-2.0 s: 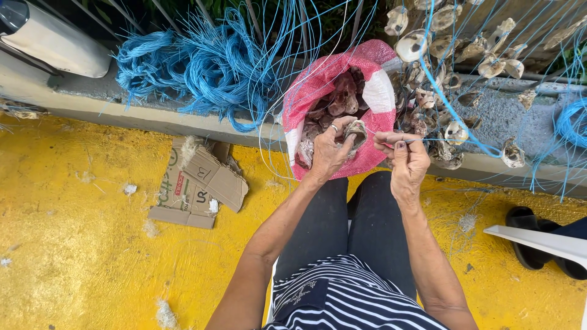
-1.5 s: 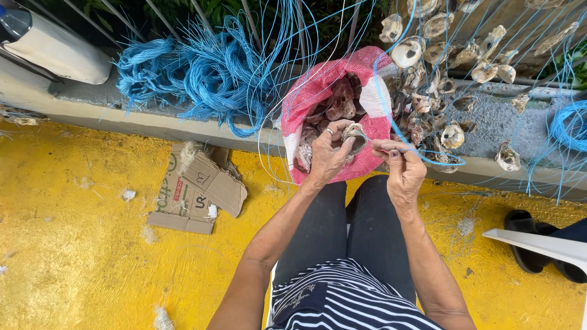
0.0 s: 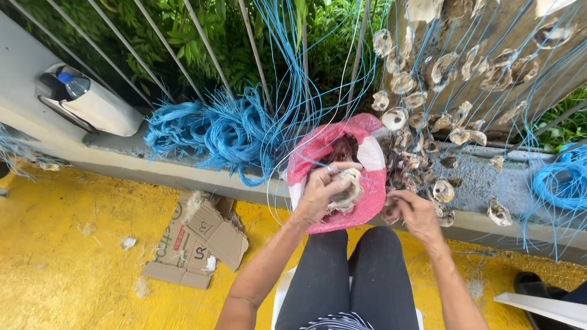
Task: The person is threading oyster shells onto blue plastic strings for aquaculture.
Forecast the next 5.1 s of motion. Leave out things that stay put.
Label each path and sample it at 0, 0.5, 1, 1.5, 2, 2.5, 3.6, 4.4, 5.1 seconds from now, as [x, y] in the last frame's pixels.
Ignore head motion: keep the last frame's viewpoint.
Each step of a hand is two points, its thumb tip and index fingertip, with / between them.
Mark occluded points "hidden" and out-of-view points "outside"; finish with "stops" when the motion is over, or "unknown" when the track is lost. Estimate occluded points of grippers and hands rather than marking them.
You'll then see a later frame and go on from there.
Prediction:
grey-brown oyster shell: [346, 186] [369, 137] [376, 120] [375, 29] outside outside outside outside outside
blue plastic string: [381, 186] [408, 159] [412, 115] [447, 75] [428, 55] [401, 19] outside outside outside
left hand: [349, 182]/[357, 169] [373, 121]/[379, 120] [384, 104]/[389, 103] outside/[390, 5] outside outside outside outside outside
right hand: [396, 202]/[388, 196] [463, 197]/[462, 181] [406, 118]/[393, 104] [475, 71]/[461, 73] [449, 53]/[442, 34] [371, 55]/[390, 19] outside outside [423, 15]/[411, 25]

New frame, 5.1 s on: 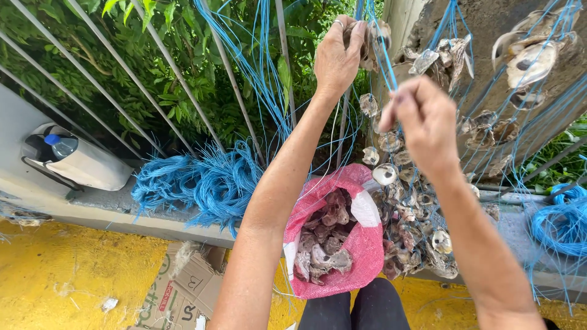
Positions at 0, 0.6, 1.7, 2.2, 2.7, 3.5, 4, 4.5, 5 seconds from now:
grey-brown oyster shell: [363, 44] [362, 47] [368, 44] [369, 56] hidden hidden hidden hidden hidden
blue plastic string: [390, 78] [363, 160] [359, 160] [359, 170] [354, 227] [347, 213] [363, 185] [371, 203] [378, 194]
left hand: [361, 26]/[359, 31] [356, 31]/[363, 40] [368, 25]/[367, 28] [366, 39]/[359, 55] [342, 168]/[344, 166] [320, 239]/[323, 232] [340, 226]/[343, 222] [321, 213]/[321, 210] [328, 237]/[331, 226]
right hand: [402, 97]/[391, 105] [370, 221]/[359, 216] [362, 238]/[354, 236] [361, 243]/[353, 240] [360, 265]/[354, 261] [355, 249]/[348, 251] [357, 259]/[350, 256] [374, 248]/[366, 244] [371, 252]/[364, 250]

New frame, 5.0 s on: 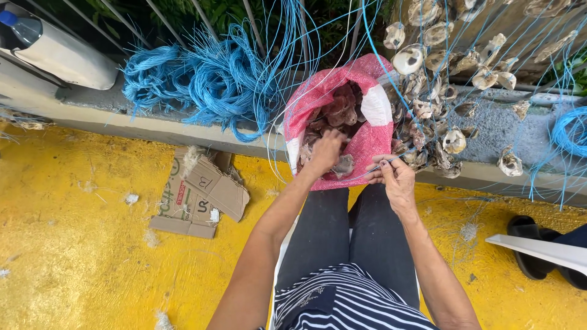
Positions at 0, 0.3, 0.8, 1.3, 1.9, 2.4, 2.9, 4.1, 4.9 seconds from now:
blue plastic string: [400, 95] [389, 96] [389, 93] [405, 82] [401, 92] [396, 93] [402, 90] [387, 100] [416, 85]
left hand: [336, 147]/[341, 135] [339, 153]/[346, 140] [343, 152]/[349, 140] [333, 141]/[330, 132] [324, 127]/[321, 121] [318, 132]/[317, 119] [334, 145]/[328, 145] [323, 160]/[321, 160] [311, 136]/[311, 133]
right hand: [383, 162]/[375, 159] [379, 163]/[371, 161] [382, 162]/[373, 161] [391, 156]/[383, 155] [390, 155]/[379, 153] [388, 154]/[377, 153] [390, 154]/[380, 152] [375, 161]/[367, 159] [387, 155]/[384, 149]

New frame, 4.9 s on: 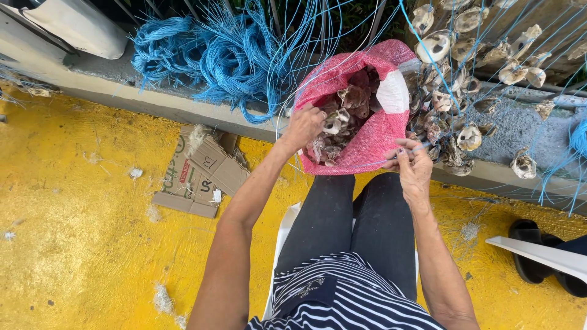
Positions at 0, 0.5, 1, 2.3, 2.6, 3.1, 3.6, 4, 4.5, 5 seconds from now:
blue plastic string: [440, 75] [428, 78] [430, 79] [443, 74] [455, 72] [451, 77] [439, 79] [437, 82] [444, 78] [452, 93]
left hand: [321, 123]/[322, 120] [344, 114]/[335, 119] [366, 94]/[356, 79] [374, 132]/[388, 120] [356, 130]/[369, 121] [332, 123]/[340, 113] [370, 135]/[381, 119] [361, 138]/[376, 123] [334, 129]/[342, 111] [326, 113]/[329, 101]
right hand: [401, 149]/[398, 141] [400, 145]/[406, 137] [412, 147]/[408, 150] [420, 151]/[416, 151] [422, 150]/[419, 151] [419, 151]/[415, 151] [419, 151]/[415, 153] [418, 152]/[414, 153] [417, 152]/[413, 151] [429, 154]/[427, 145]

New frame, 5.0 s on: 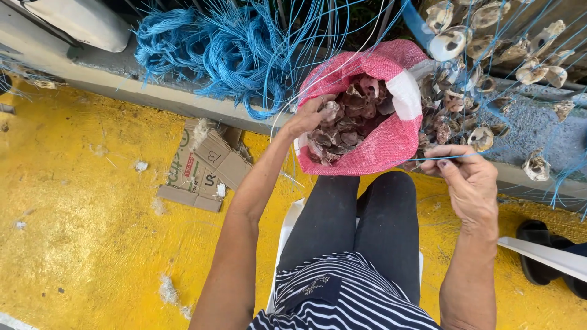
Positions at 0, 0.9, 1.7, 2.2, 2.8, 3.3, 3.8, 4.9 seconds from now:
small round oyster shell: [329, 111] [339, 116] [347, 135] [350, 114] [354, 111] [365, 114] [367, 142] [396, 96]
blue plastic string: [468, 96] [457, 86] [428, 92] [436, 78] [475, 63] [436, 92] [324, 123] [438, 98]
left hand: [333, 112]/[336, 99] [332, 98]/[349, 107] [335, 120]/[357, 122] [342, 108]/[357, 106] [342, 97]/[359, 86] [354, 106]/[361, 88] [371, 134]/[385, 134] [406, 75]/[421, 84]
right hand: [440, 160]/[438, 150] [421, 151]/[405, 147] [401, 151]/[393, 141] [415, 144]/[406, 133] [425, 153]/[415, 140] [407, 150]/[399, 139] [384, 150]/[386, 116] [419, 111]/[410, 109]

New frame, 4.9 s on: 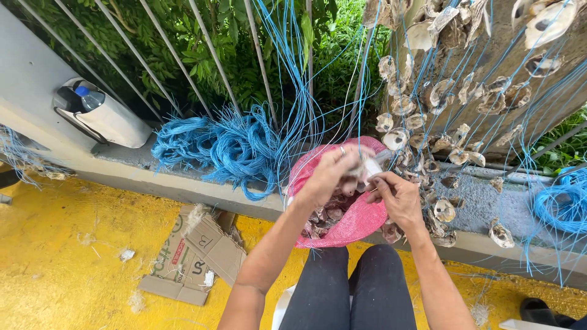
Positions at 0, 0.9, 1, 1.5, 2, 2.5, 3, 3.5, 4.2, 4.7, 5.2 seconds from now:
small round oyster shell: [354, 167] [364, 72] [366, 73] [365, 74] [371, 78] [368, 73] [368, 76] [365, 79] [365, 80] [369, 78] [371, 81]
blue plastic string: [385, 170] [404, 158] [393, 166] [377, 92] [390, 78] [375, 53] [377, 55] [390, 71] [380, 135] [371, 157] [365, 177]
left hand: [358, 153]/[369, 158] [367, 62]/[373, 67] [368, 62]/[374, 68] [367, 64]/[373, 69] [371, 66]/[377, 69] [366, 64]/[365, 56] [371, 63]/[376, 72] [370, 70]/[364, 60] [371, 75]/[369, 50] [375, 75]/[379, 64] [383, 73]/[384, 70]
right hand: [376, 180]/[370, 180] [381, 162]/[384, 144] [359, 180]/[347, 160] [387, 91]/[371, 83] [405, 44]/[406, 26] [382, 49]/[374, 40] [379, 57]/[376, 57] [400, 77]/[399, 86] [391, 180]/[389, 172] [374, 215]/[362, 199] [364, 216]/[357, 213]

